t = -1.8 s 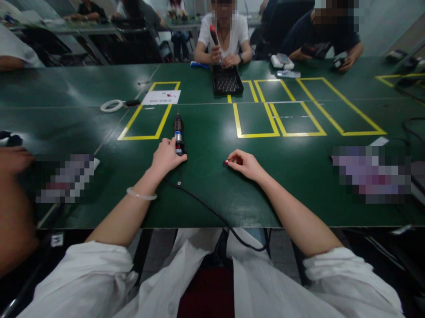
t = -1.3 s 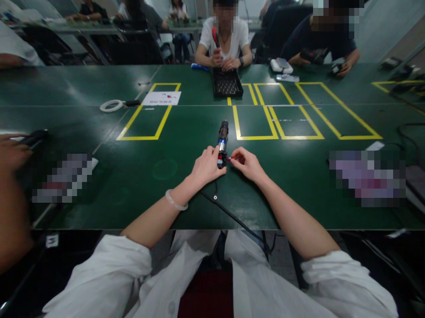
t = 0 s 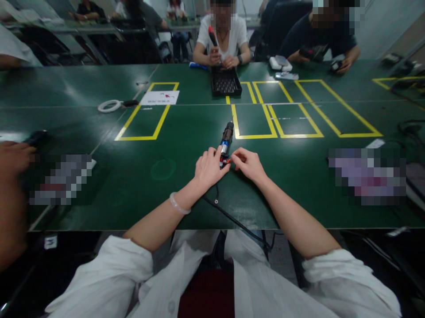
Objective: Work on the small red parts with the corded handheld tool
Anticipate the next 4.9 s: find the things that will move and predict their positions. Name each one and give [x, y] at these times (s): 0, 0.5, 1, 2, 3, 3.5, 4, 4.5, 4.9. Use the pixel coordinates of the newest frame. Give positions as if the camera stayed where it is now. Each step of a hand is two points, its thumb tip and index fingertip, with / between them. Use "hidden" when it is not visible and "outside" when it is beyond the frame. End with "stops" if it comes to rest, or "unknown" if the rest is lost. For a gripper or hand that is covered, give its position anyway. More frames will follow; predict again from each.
black corded electric screwdriver: [226, 144] [202, 142] [138, 133] [129, 129] stops
small red part with metal tip: [228, 162] [198, 159] [137, 147] hidden [222, 160] stops
left hand: [228, 165]/[221, 148] [199, 161]/[193, 144] [141, 148]/[129, 140] [130, 145]/[120, 143] [222, 159]/[221, 160] [220, 162]/[219, 161] stops
right hand: [231, 157]/[232, 160] [228, 163]/[227, 160] [228, 164]/[226, 160] [228, 165]/[225, 161] [222, 166]/[223, 161] [221, 163]/[222, 160] [221, 164]/[223, 162] stops

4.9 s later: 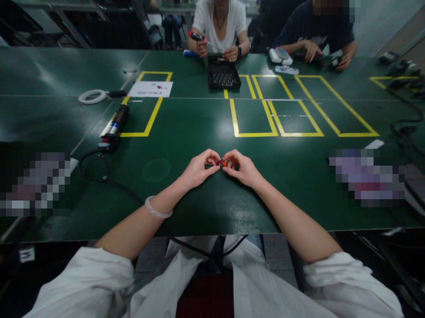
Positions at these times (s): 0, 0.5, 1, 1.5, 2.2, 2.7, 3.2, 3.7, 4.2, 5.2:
black corded electric screwdriver: [116, 125] [116, 125] [116, 125] [116, 125] [116, 125] [126, 126] [133, 127] [203, 141] [222, 145] [222, 142]
left hand: [221, 167]/[220, 162] [222, 168]/[220, 163] [221, 163]/[222, 162] [223, 166]/[221, 161] [195, 150]/[195, 142] unknown

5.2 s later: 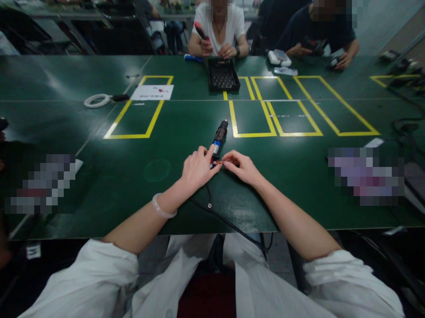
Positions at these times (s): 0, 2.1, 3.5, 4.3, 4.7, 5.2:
black corded electric screwdriver: [218, 141] [111, 129] stops

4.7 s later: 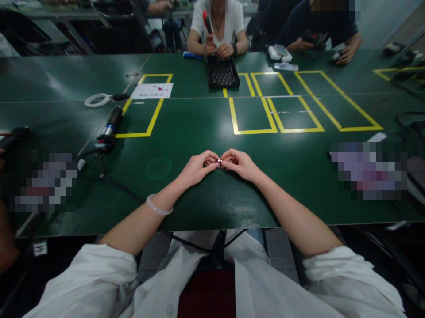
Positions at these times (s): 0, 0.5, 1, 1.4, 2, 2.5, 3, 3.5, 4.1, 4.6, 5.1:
black corded electric screwdriver: [111, 127] [111, 127] [111, 127] [111, 127] [111, 127] [112, 126] [112, 126] [153, 129] [225, 139] stops
small red part with metal tip: [219, 162] [221, 164] [220, 162] [220, 163] [220, 160] [221, 161] [220, 161] [221, 160] [227, 155] [225, 157] [224, 158]
left hand: [220, 165]/[219, 162] [221, 164]/[219, 165] [220, 165]/[219, 161] [220, 166]/[218, 162] [212, 158]/[211, 154] [135, 141]/[107, 135] [122, 149]/[108, 144] [163, 150]/[151, 142] [221, 165]/[218, 151] [222, 167]/[220, 148] [227, 161]/[219, 150]
right hand: [221, 164]/[222, 161] [222, 160]/[224, 164] [221, 165]/[223, 161] [221, 165]/[222, 162] [222, 163]/[224, 161] [223, 163]/[223, 161] [223, 164]/[223, 161] [223, 163]/[224, 158] [229, 158]/[230, 155] [228, 160]/[228, 159] [228, 158]/[227, 160]

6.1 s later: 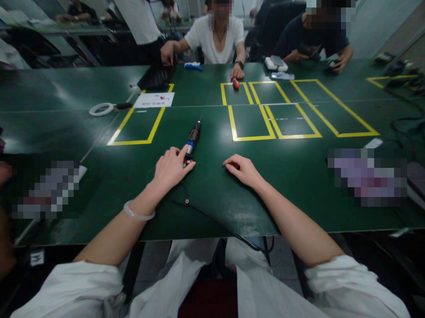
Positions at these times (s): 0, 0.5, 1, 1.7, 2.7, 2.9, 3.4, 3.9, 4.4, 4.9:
black corded electric screwdriver: [192, 143] [131, 136] [115, 135] [112, 137] stops
small red part with metal tip: [191, 162] hidden hidden [171, 144] [220, 166] stops
left hand: [194, 162]/[188, 147] [136, 149]/[124, 141] [123, 152]/[109, 149] [174, 147]/[175, 146] [222, 165]/[220, 170] [223, 168]/[220, 168] stops

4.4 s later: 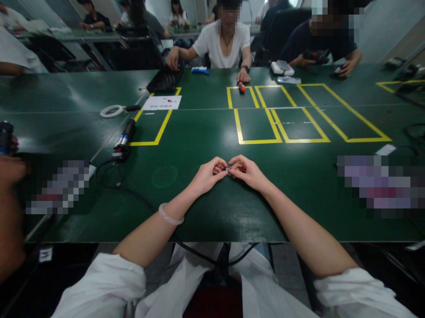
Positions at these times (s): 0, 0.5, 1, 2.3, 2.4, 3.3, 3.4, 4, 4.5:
black corded electric screwdriver: [125, 139] [125, 139] [125, 139] [126, 136] [125, 138] [212, 147] [221, 150] [229, 153] [229, 152]
left hand: [229, 172]/[227, 169] [229, 172]/[227, 170] [228, 172]/[227, 169] [133, 154]/[119, 146] [128, 159]/[120, 152] [212, 170]/[208, 153] [220, 173]/[217, 155] [226, 176]/[225, 156] [231, 172]/[225, 155]

